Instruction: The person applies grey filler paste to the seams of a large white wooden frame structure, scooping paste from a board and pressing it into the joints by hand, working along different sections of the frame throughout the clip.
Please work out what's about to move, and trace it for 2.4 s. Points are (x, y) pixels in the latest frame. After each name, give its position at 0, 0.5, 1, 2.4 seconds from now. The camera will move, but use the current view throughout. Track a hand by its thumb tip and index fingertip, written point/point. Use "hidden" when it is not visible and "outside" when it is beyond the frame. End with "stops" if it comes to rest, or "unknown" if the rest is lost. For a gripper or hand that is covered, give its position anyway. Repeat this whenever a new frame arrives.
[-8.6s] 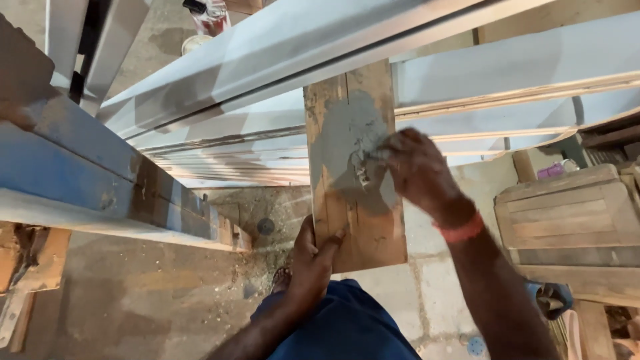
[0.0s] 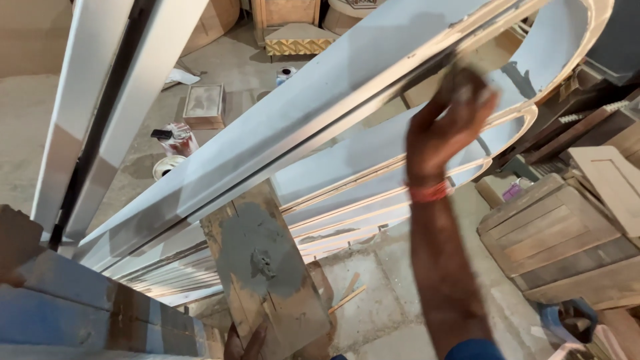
small flat putty scraper: (452, 70) (381, 107) (394, 102) (267, 284)
right hand: (445, 89)/(453, 74) (375, 132)/(377, 111) (394, 126)/(394, 119) (286, 285)/(260, 280)

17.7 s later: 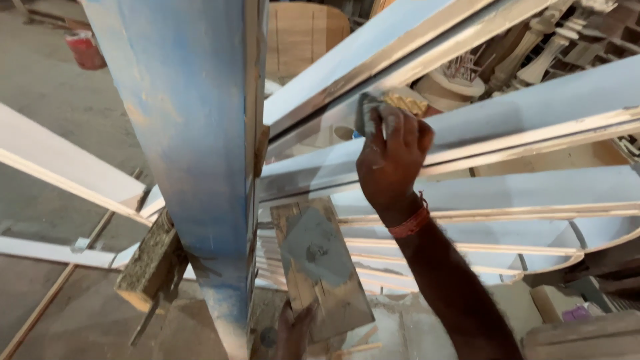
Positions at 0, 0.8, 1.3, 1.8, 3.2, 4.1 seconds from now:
wooden board with grey filler: (320, 268) (314, 254) (312, 252) (312, 268) (310, 270) (314, 265)
small flat putty scraper: (365, 112) (315, 249) (364, 213) (436, 93) (449, 69) (360, 125)
left hand: (310, 305)/(300, 294) (308, 298)/(300, 285) (300, 297)/(295, 285) (300, 305)/(296, 295) (300, 302)/(295, 289) (308, 299)/(302, 294)
right hand: (385, 126)/(381, 110) (329, 254)/(319, 251) (364, 226)/(353, 222) (458, 106)/(450, 91) (450, 92)/(457, 74) (360, 132)/(355, 113)

